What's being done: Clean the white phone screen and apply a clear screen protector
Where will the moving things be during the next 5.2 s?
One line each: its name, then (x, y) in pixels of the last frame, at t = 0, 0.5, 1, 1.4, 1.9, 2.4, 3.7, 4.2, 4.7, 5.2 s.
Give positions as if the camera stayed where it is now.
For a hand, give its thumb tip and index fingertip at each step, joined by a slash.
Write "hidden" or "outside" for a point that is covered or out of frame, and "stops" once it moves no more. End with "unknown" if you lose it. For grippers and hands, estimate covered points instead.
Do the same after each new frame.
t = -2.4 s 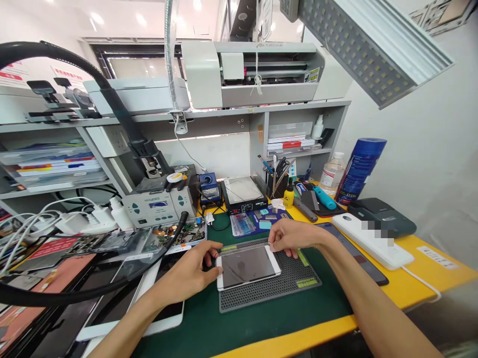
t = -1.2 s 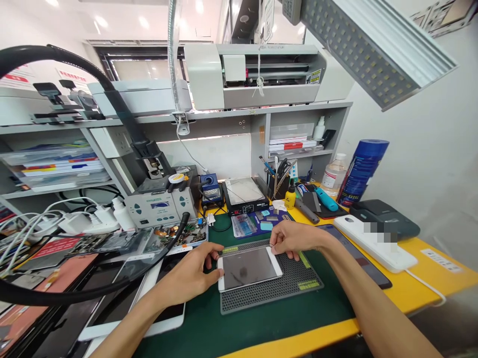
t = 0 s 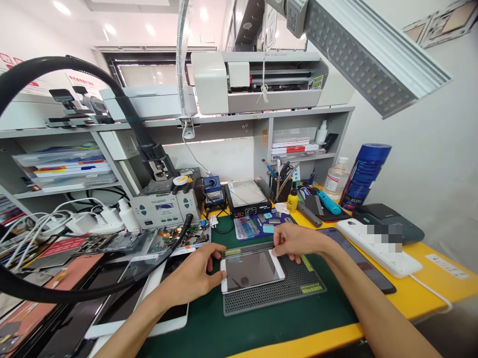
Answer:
left hand: (225, 272)/(226, 252) (225, 274)/(226, 251) (236, 280)/(231, 245) (241, 281)/(234, 244) (245, 284)/(237, 244) (251, 291)/(246, 243) (241, 289)/(239, 244) stops
right hand: (275, 255)/(279, 247) (271, 234)/(279, 231) (269, 230)/(276, 228) (269, 230)/(276, 230) (273, 230)/(278, 230) (273, 230)/(279, 231) (251, 267)/(253, 286) (263, 271)/(265, 290) (268, 264)/(269, 281) (276, 261)/(281, 278)

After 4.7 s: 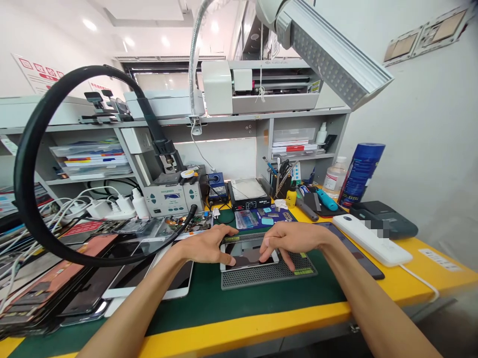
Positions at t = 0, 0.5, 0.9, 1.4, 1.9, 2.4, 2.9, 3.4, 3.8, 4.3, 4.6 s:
left hand: (236, 265)/(237, 232) (235, 265)/(237, 232) (235, 266)/(237, 232) (235, 265)/(237, 232) (239, 266)/(237, 237) (231, 257)/(226, 243) (228, 253)/(226, 239) (228, 252)/(226, 239) stops
right hand: (262, 242)/(264, 260) (270, 241)/(274, 258) (273, 240)/(278, 258) (270, 239)/(263, 227) (267, 258)/(260, 223) (266, 255)/(261, 234) (266, 251)/(264, 238) (265, 248)/(264, 239) (264, 246)/(263, 239) stops

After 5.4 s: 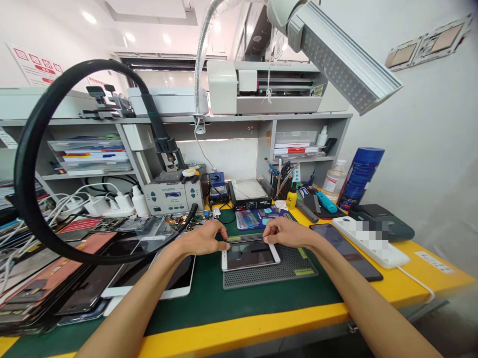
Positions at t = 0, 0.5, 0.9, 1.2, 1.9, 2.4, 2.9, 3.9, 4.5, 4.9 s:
left hand: (230, 247)/(227, 240) (230, 245)/(227, 240) (230, 245)/(227, 240) (230, 244)/(226, 241) (229, 244)/(226, 241) (229, 243)/(225, 242) (230, 242)/(226, 241) (233, 241)/(227, 241) (244, 240)/(227, 240) (250, 235)/(230, 238)

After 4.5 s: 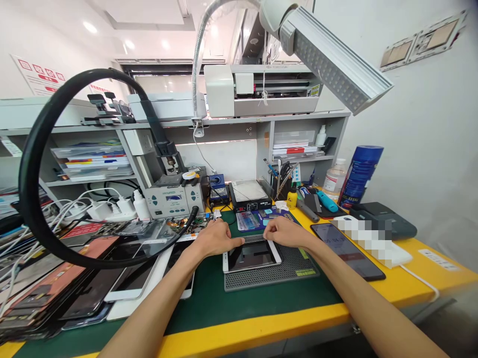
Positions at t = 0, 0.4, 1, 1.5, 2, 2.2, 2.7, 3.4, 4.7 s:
left hand: (245, 241)/(228, 241) (250, 236)/(231, 239) (251, 265)/(239, 235) (233, 241)/(231, 235) (228, 258)/(225, 237) (227, 260)/(226, 238) (223, 235)/(228, 235) (221, 237)/(227, 238) (224, 238)/(229, 239)
right hand: (268, 238)/(267, 241) (263, 234)/(268, 240) (264, 260)/(262, 238) (263, 249)/(263, 238) (271, 261)/(263, 238) (272, 260)/(263, 237) (266, 232)/(266, 239) stops

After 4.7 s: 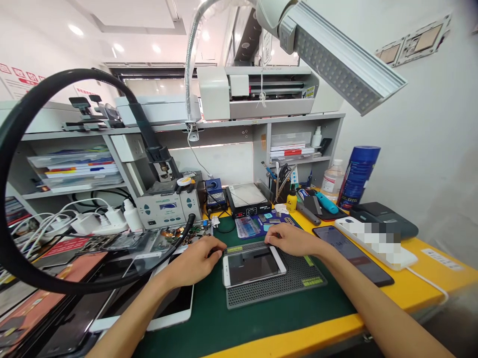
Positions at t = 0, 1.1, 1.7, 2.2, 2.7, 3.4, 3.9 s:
left hand: (224, 250)/(229, 250) (230, 279)/(226, 256) (232, 274)/(227, 255) (233, 275)/(228, 253) (232, 276)/(228, 254) (229, 261)/(229, 254) (228, 280)/(228, 253)
right hand: (268, 239)/(269, 247) (278, 273)/(267, 246) (274, 272)/(267, 245) (267, 276)/(265, 245) (255, 280)/(255, 242) (292, 232)/(297, 233) (287, 227)/(290, 231)

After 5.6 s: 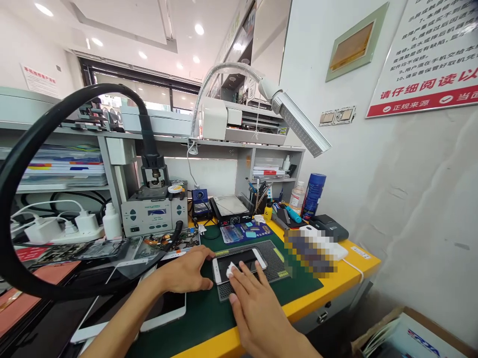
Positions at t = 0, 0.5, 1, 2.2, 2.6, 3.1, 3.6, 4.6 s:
small white cleaning cloth: (232, 270) (241, 265) (258, 253) (253, 250) (239, 250) (219, 254) (213, 258) (240, 268)
left hand: (211, 284)/(216, 258) (222, 279)/(217, 259) (223, 278)/(219, 258) (222, 280)/(217, 259) (222, 282)/(217, 259) (219, 283)/(218, 260) (216, 283)/(216, 260) (218, 289)/(215, 256)
right hand: (231, 297)/(224, 276) (245, 290)/(235, 268) (263, 272)/(255, 255) (255, 266)/(249, 250) (240, 267)/(235, 253) (221, 274)/(214, 258) (219, 276)/(209, 261) (244, 299)/(234, 274)

